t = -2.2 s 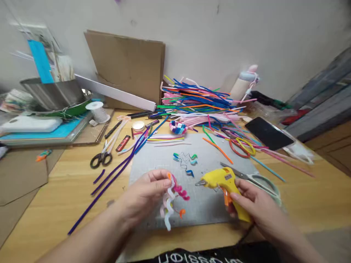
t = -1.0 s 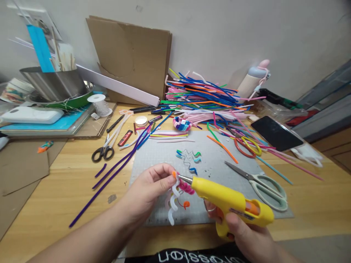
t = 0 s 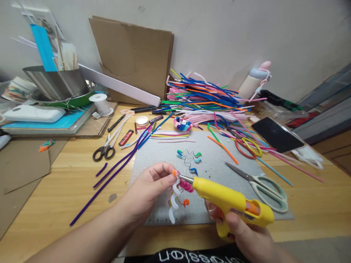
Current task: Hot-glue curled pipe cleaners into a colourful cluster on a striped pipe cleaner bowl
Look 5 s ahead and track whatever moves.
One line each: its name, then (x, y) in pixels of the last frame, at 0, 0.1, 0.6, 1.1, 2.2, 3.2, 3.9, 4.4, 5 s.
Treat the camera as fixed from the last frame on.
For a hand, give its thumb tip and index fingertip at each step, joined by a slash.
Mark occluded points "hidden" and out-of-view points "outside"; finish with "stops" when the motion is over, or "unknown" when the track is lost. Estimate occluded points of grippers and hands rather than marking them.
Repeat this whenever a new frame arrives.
yellow hot glue gun: (231, 203) (231, 203) (233, 205) (225, 197) (203, 190) stops
colourful cluster of curled pipe cleaners: (178, 192) (177, 192) (175, 186) (160, 168) (164, 173) (177, 190) (174, 192) stops
curled wire with dark blue fuzzy tips: (189, 164) (189, 164) (189, 164) (189, 164) (203, 157) (190, 202) (182, 199) (182, 196) (182, 193)
left hand: (181, 176)/(176, 178) (180, 174)/(177, 178) (176, 171)/(172, 175) (159, 153)/(157, 154) (165, 157)/(161, 159) (178, 173)/(173, 173) stops
right hand: (225, 213)/(209, 206) (222, 214)/(209, 206) (220, 216)/(211, 201) (219, 189)/(221, 211) (195, 153)/(195, 158) (192, 195)/(189, 200) (185, 194)/(182, 199) stops

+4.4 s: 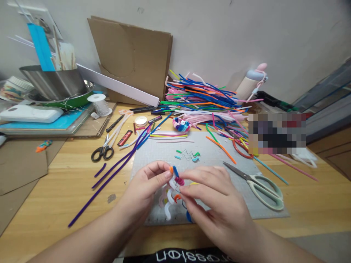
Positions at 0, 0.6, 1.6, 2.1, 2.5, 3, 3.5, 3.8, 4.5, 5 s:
colourful cluster of curled pipe cleaners: (172, 191) (172, 193) (177, 199) (177, 200) (178, 200) (177, 201) (179, 199) (179, 201) (180, 189) (183, 191)
curled wire with dark blue fuzzy tips: (182, 194) (182, 192) (187, 197) (186, 198) (186, 198) (185, 200) (190, 206) (186, 199) (186, 199) (182, 201)
left hand: (176, 174)/(172, 173) (176, 174)/(174, 174) (182, 181)/(178, 183) (183, 183)/(179, 185) (183, 184)/(178, 186) (184, 184)/(178, 185) (183, 184)/(179, 187) (183, 187)/(179, 189) (180, 189)/(181, 187) (181, 186)/(184, 184)
right hand: (187, 193)/(181, 196) (187, 194)/(179, 197) (185, 184)/(187, 189) (186, 186)/(189, 191) (187, 185)/(188, 192) (187, 186)/(188, 192) (189, 188)/(187, 185) (185, 192)/(184, 193) (188, 189)/(186, 192) (185, 185)/(186, 189)

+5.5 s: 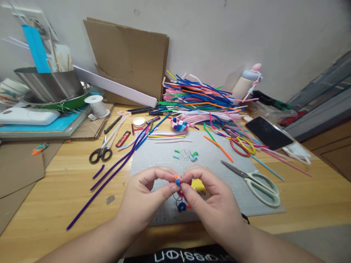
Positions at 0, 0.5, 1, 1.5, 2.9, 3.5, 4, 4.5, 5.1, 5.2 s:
colourful cluster of curled pipe cleaners: (180, 190) (180, 190) (183, 193) (182, 194) (172, 191) (176, 184) (169, 175) (165, 173) (165, 174) (169, 179)
curled wire with dark blue fuzzy tips: (180, 197) (179, 197) (180, 200) (179, 200) (184, 194) (185, 196) (174, 184) (171, 185) (172, 185) (174, 188)
left hand: (179, 185)/(177, 181) (180, 186)/(177, 187) (181, 188)/(178, 185) (180, 187)/(177, 187) (178, 176)/(175, 172) (175, 174)/(171, 172) (165, 164)/(160, 163) (159, 159)/(156, 158) (161, 160)/(157, 160) (164, 164)/(161, 163)
right hand: (182, 183)/(182, 188) (182, 184)/(181, 188) (184, 184)/(182, 187) (182, 184)/(181, 187) (178, 185)/(180, 183) (190, 176)/(188, 175) (187, 189)/(187, 191) (185, 197)/(187, 200) (186, 200)/(188, 205) (187, 199)/(188, 202)

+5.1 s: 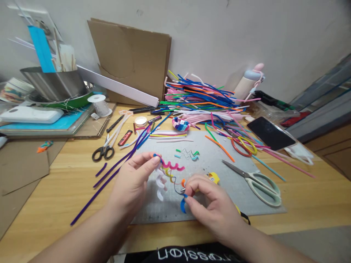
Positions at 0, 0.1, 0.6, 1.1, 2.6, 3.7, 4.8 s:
yellow hot glue gun: (212, 180) (212, 180) (212, 180) (212, 180) (216, 190) (251, 172) (225, 189)
colourful cluster of curled pipe cleaners: (167, 172) (171, 177) (168, 173) (168, 173) (182, 192) (175, 181) (180, 186)
curled wire with dark blue fuzzy tips: (174, 183) (175, 185) (174, 181) (174, 184) (173, 200) (163, 191) (169, 197)
left hand: (163, 158)/(159, 158) (166, 162)/(163, 161) (163, 159)/(159, 158) (165, 159)/(162, 159) (174, 170)/(177, 170) (171, 161)/(172, 160) (177, 171)/(172, 169)
right hand: (187, 198)/(189, 203) (189, 197)/(189, 199) (187, 213)/(198, 193) (186, 203)/(184, 193) (210, 175)/(210, 175) (255, 175)/(238, 181) (218, 199)/(208, 199)

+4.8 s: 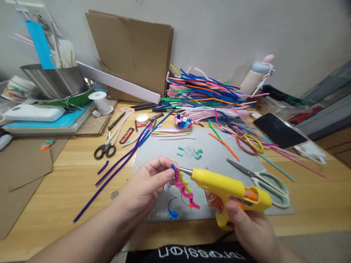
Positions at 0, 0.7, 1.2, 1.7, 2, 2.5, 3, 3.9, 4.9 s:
yellow hot glue gun: (231, 192) (232, 193) (232, 195) (234, 198) (228, 191) (205, 192) stops
colourful cluster of curled pipe cleaners: (183, 187) (183, 188) (182, 186) (177, 182) (169, 173) (172, 177) (173, 178) (178, 187) (182, 195)
curled wire with dark blue fuzzy tips: (171, 198) (171, 198) (171, 196) (165, 191) (157, 184) (161, 189) (161, 191) (164, 198) (168, 207)
curled wire with green fuzzy tips: (190, 150) (190, 150) (190, 150) (190, 150) (190, 150) (190, 150) (190, 145) (200, 183) (186, 193)
left hand: (179, 171)/(173, 168) (179, 173)/(175, 169) (177, 170)/(173, 168) (174, 166)/(170, 165) (163, 156)/(160, 155) (170, 159)/(167, 157) (170, 159)/(169, 157) (175, 166)/(172, 164) (177, 172)/(175, 170)
right hand: (223, 201)/(211, 199) (224, 201)/(213, 199) (223, 203)/(212, 200) (223, 204)/(211, 197) (223, 182)/(220, 207) (196, 147)/(190, 147) (191, 142)/(190, 146) (198, 170)/(197, 173) (188, 187)/(185, 188)

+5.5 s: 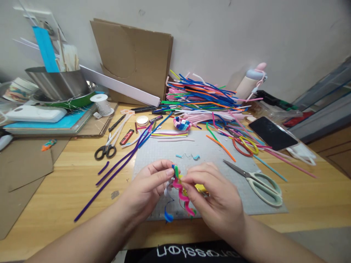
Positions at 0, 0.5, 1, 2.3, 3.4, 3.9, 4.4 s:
colourful cluster of curled pipe cleaners: (181, 191) (181, 192) (181, 190) (176, 196) (174, 184) (165, 174) (162, 172)
curled wire with dark blue fuzzy tips: (167, 202) (167, 203) (168, 203) (161, 200) (160, 195) (155, 188) (153, 186)
curled wire with green fuzzy tips: (184, 187) (184, 187) (183, 187) (185, 193) (178, 185) (169, 179) (167, 186)
left hand: (177, 171)/(174, 169) (177, 172)/(174, 170) (178, 172)/(175, 170) (179, 172)/(178, 171) (173, 164)/(170, 163) (161, 153)/(161, 153) (158, 151)/(159, 152)
right hand: (185, 185)/(181, 185) (185, 183)/(182, 184) (186, 181)/(182, 183) (185, 192)/(179, 188) (195, 186)/(192, 182) (182, 195)/(179, 198) (177, 210)/(177, 215)

